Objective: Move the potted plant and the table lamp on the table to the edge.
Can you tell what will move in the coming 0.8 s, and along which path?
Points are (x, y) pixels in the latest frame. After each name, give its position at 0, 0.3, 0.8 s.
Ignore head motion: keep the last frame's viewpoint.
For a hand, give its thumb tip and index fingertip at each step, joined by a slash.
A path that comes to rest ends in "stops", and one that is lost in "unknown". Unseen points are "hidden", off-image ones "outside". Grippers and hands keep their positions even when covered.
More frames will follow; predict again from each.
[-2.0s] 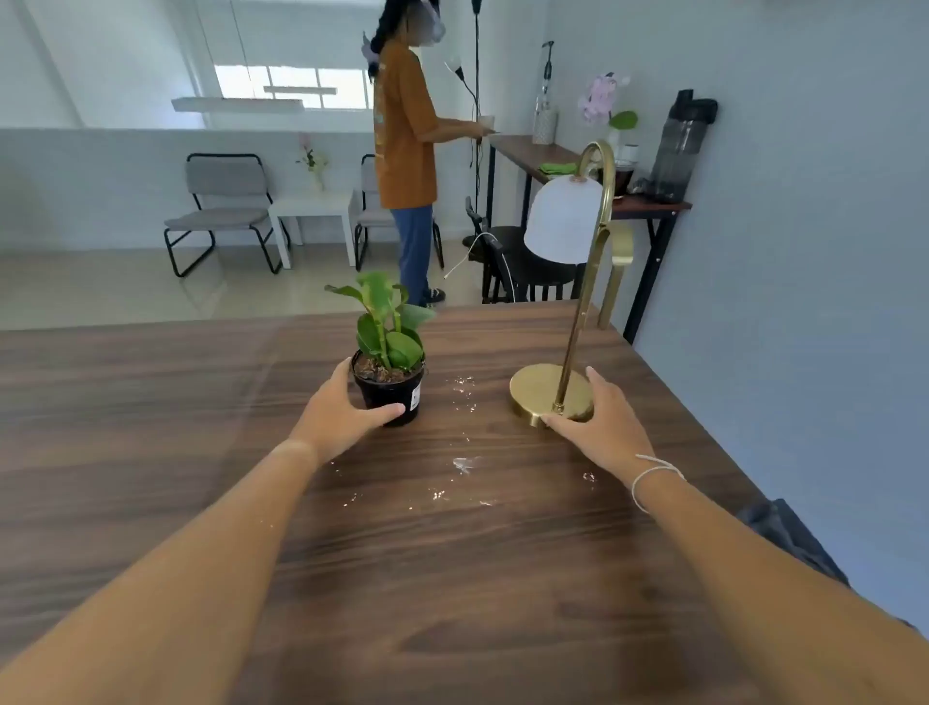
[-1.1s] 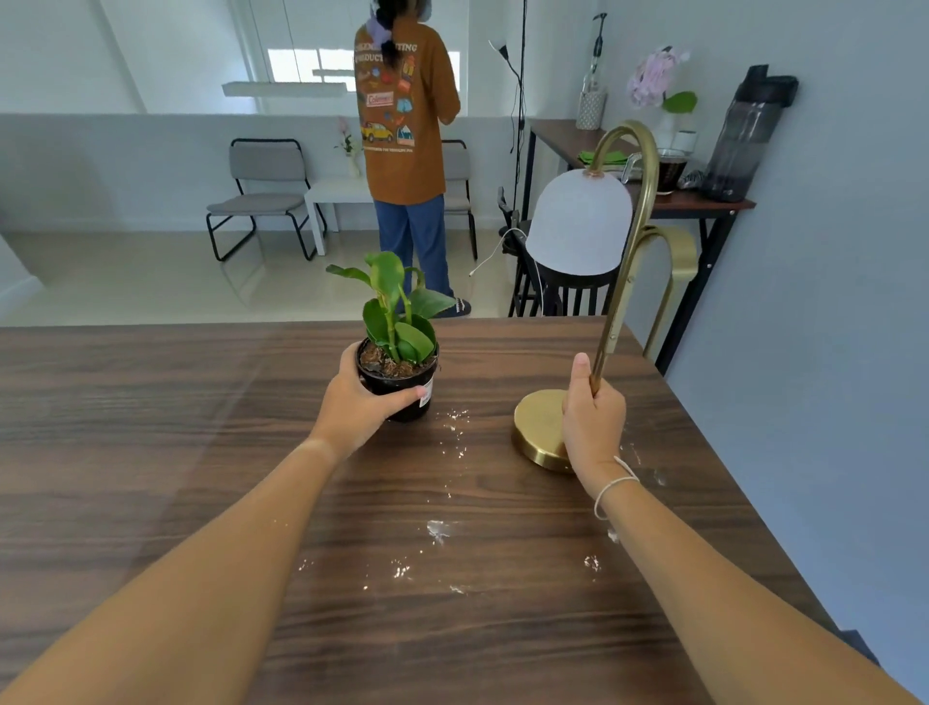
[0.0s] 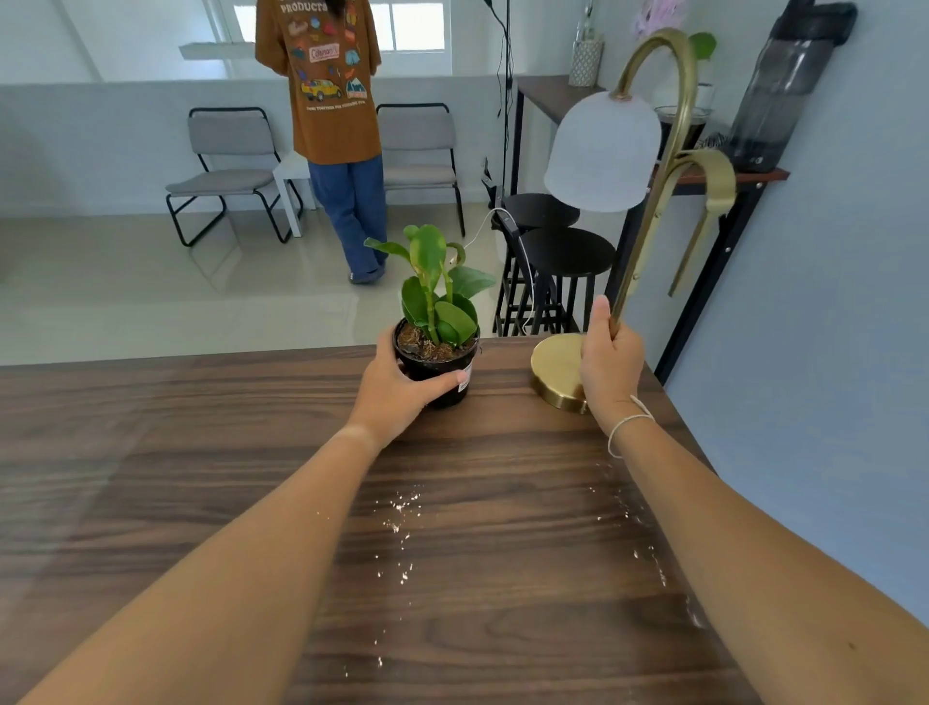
brass table lamp with white shade: (642, 240) (640, 242) (637, 263)
left hand: (465, 374)/(415, 320) (467, 380)/(412, 322) (432, 431)/(371, 359)
right hand: (597, 298)/(587, 346) (591, 308)/(578, 343) (620, 412)/(655, 370)

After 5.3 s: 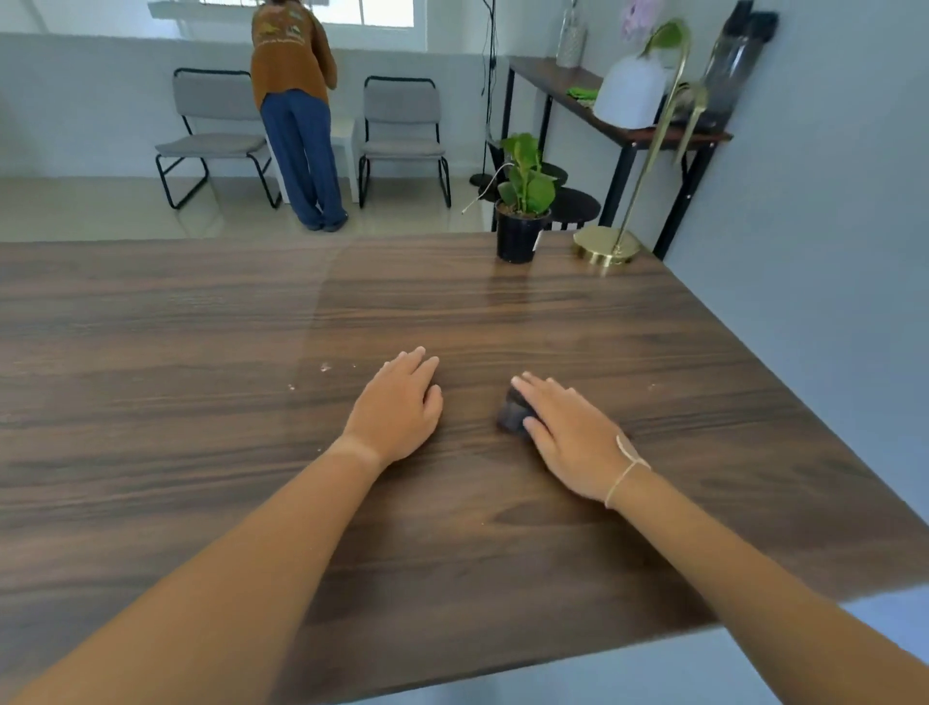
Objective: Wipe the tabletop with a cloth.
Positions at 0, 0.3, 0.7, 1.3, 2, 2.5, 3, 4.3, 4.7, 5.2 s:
dark gray cloth: (515, 413) (698, 379) (697, 406) (657, 338) (460, 388) (376, 343) (313, 425) (567, 433) (822, 441) (728, 393)
left hand: (435, 385)/(435, 354) (541, 372)/(535, 339) (562, 379)/(552, 345) (566, 377)/(555, 340) (350, 406)/(341, 375) (256, 370)/(263, 346) (240, 372)/(257, 350) (479, 382)/(485, 357) (522, 386)/(525, 361) (482, 387)/(483, 360)
right hand: (529, 415)/(520, 375) (720, 376)/(725, 348) (730, 399)/(717, 365) (686, 331)/(685, 305) (485, 382)/(471, 349) (385, 339)/(377, 307) (298, 415)/(277, 380) (588, 443)/(586, 400) (853, 451)/(852, 424) (757, 397)/(752, 364)

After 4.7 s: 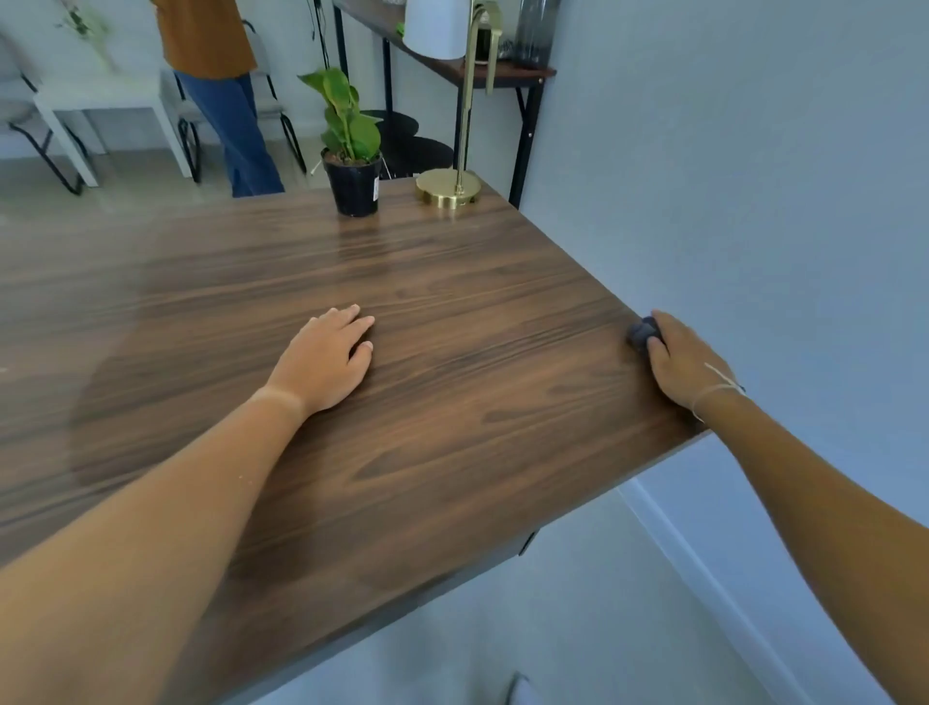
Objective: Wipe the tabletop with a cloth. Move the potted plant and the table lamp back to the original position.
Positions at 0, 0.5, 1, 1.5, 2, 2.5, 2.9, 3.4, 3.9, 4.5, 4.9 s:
small green plant in black pot: (350, 151) (350, 151) (350, 151) (350, 151) (350, 151) (350, 151) (350, 151) (350, 151) (350, 151) (353, 152) (317, 166)
dark gray cloth: (643, 336) (571, 310) (387, 471) (365, 495) (414, 478) (467, 301) (476, 229) (410, 406) (428, 385) stops
left hand: (368, 342)/(370, 316) (323, 351)/(323, 324) (205, 420)/(208, 382) (189, 430)/(202, 393) (317, 383)/(325, 350) (364, 295)/(357, 272) (335, 274)/(322, 253) (305, 213)/(288, 194) (358, 191)/(318, 160) (381, 188)/(346, 165) (349, 206)/(304, 179)
right hand: (654, 336)/(654, 315) (581, 307)/(576, 279) (386, 483)/(362, 430) (351, 527)/(339, 465) (417, 497)/(398, 434) (481, 295)/(477, 259) (487, 219)/(487, 197) (389, 335)/(353, 305) (449, 171)/(488, 148) (441, 169)/(443, 173) (435, 179)/(421, 188)

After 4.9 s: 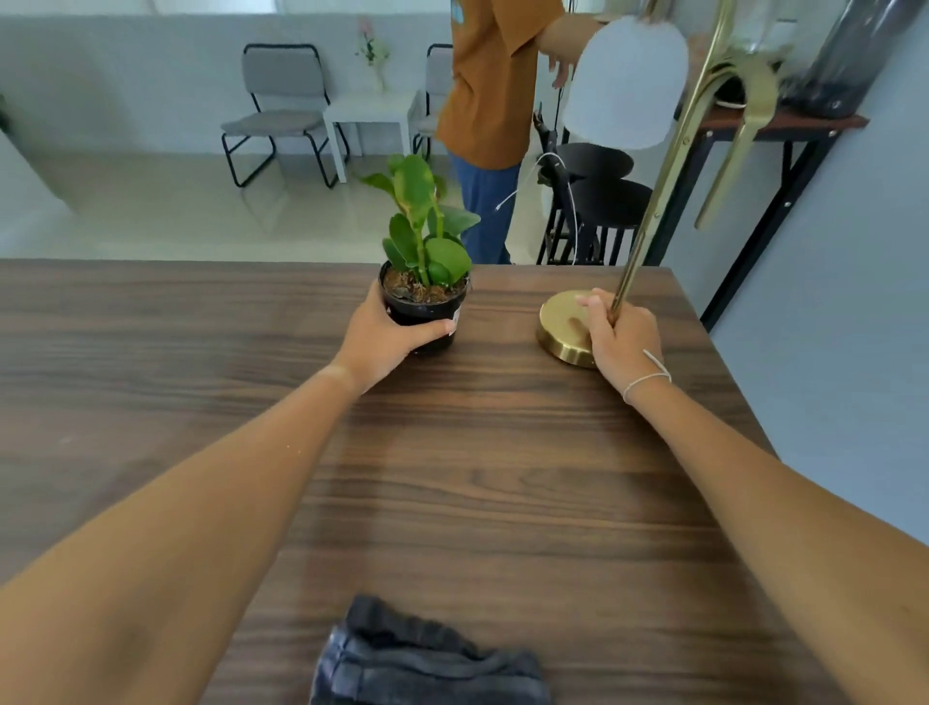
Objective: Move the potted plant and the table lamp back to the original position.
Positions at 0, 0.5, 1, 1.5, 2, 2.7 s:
small green plant in black pot: (425, 272) (345, 334) (331, 349) stops
brass table lamp with white shade: (669, 174) (615, 223) (571, 276) stops
dark gray cloth: (425, 669) (425, 669) (425, 669) (396, 644) (432, 656) outside
left hand: (454, 325)/(416, 275) (384, 391)/(349, 328) (326, 469)/(291, 390) (275, 647)/(261, 545) outside/(319, 694) outside
right hand: (594, 296)/(573, 299) (529, 363)/(528, 357) (512, 504)/(560, 445) outside/(402, 625) outside/(488, 641) outside

